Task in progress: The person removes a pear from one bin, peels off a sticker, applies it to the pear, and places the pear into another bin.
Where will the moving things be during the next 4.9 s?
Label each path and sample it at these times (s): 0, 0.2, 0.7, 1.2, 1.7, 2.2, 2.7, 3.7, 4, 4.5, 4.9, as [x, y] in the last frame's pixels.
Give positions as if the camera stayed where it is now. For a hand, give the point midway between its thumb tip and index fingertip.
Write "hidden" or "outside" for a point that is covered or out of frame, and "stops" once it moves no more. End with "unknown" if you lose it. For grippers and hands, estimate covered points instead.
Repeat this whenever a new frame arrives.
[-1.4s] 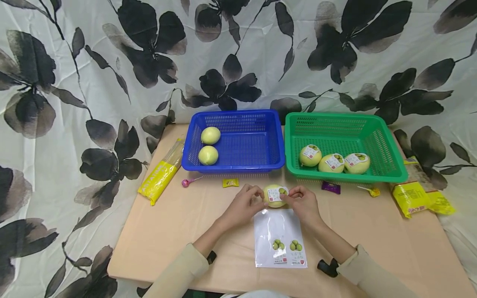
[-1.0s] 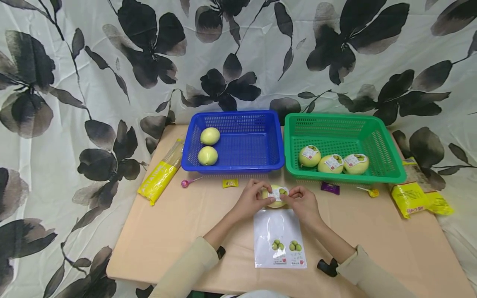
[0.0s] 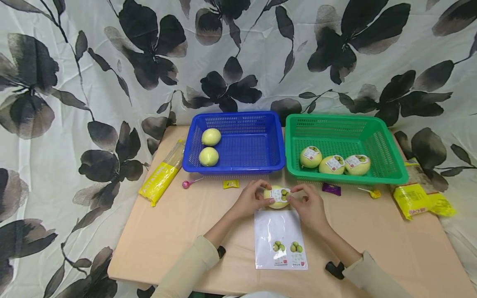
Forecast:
pale yellow-green pear: [277, 197] [276, 197] [277, 197] [279, 197] [291, 198] [307, 203] [331, 159] [327, 140] [323, 144] [325, 147] [327, 147]
white pear-print sticker: [280, 195] [280, 195] [280, 195] [282, 194] [295, 197] [312, 202] [336, 155] [328, 137] [324, 140] [327, 143] [329, 144]
left hand: [272, 196] [272, 197] [272, 197] [274, 196] [289, 183] [298, 174] stops
right hand: [288, 197] [285, 199] [286, 197] [279, 198] [290, 199] [306, 204] [328, 161] [328, 140] [324, 144] [326, 147] [329, 146]

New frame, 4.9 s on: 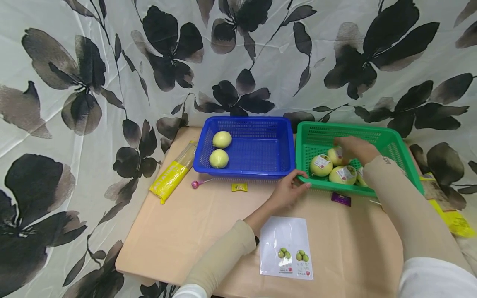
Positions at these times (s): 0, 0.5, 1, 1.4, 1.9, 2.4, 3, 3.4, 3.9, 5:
pale yellow-green pear: [218, 159] [218, 159] [218, 159] [218, 159] [219, 160] [221, 162] [219, 162] [220, 162] [221, 162] [239, 156]
left hand: [309, 182] [274, 175] [222, 171] [217, 171] stops
right hand: [340, 154] [317, 146] [257, 141] [218, 153] [211, 158] [217, 160] [216, 160] [215, 165] [217, 165] [236, 158]

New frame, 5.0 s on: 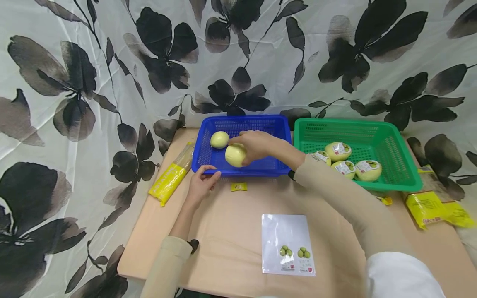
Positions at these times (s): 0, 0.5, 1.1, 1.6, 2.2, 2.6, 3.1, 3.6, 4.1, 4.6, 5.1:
pale yellow-green pear: [237, 155] [264, 179] [282, 204] [286, 201] [285, 200] [285, 199] stops
left hand: [215, 172] [215, 172] [216, 172] [216, 172] [216, 172] [216, 171] [230, 180] [262, 216] [266, 221] [267, 224] [267, 225]
right hand: [233, 157] [260, 183] [280, 206] [284, 203] [287, 202] [286, 200] [289, 197] [297, 199] [291, 226] [285, 251] [283, 252]

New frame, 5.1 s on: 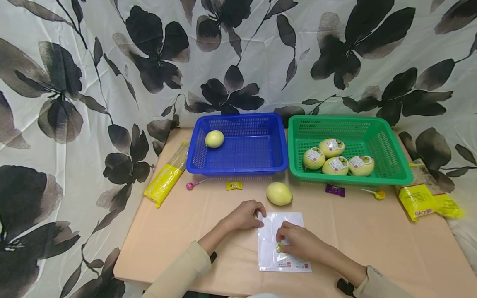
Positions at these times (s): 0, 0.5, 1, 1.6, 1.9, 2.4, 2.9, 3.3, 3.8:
white pear-print sticker: [283, 255] [283, 257] [297, 279] [281, 203] [282, 192] [284, 192] stops
left hand: [262, 223] [262, 224] [262, 224] [264, 218] [268, 196] [275, 195] [278, 197] [277, 189] [277, 190]
right hand: [279, 248] [280, 253] [288, 266] [289, 199] [292, 189] [293, 191] stops

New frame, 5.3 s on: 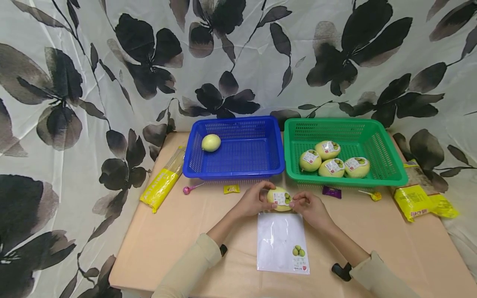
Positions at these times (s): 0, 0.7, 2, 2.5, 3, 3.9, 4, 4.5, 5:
pale yellow-green pear: [279, 199] [281, 199] [325, 183] [337, 149] [351, 141] [347, 150] stops
white pear-print sticker: [282, 199] [283, 196] [330, 181] [340, 146] [354, 136] [346, 147] [345, 148] [350, 149] hidden
left hand: [275, 199] [276, 198] [299, 179] stops
right hand: [291, 203] [282, 200] [323, 185] [337, 150] [355, 140] [349, 154] [348, 155] [350, 152] [350, 151]

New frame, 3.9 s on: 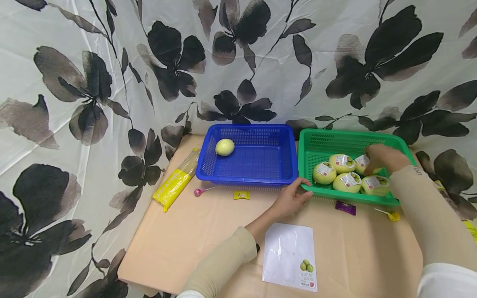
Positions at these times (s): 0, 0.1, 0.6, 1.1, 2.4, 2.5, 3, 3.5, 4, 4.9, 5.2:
pale yellow-green pear: [224, 147] [224, 147] [224, 147] [224, 147] [224, 147] [224, 147] [224, 147] [224, 149] [227, 154] [232, 158] [236, 161]
white pear-print sticker: [364, 161] [363, 161] [368, 162] hidden [374, 164] stops
left hand: [312, 191] [312, 191] [312, 191] [312, 192] [226, 180] stops
right hand: [366, 168] [366, 168] [367, 166] [368, 164] [274, 142] [265, 143] [232, 149] [223, 150] [227, 153] [227, 155] [234, 163]

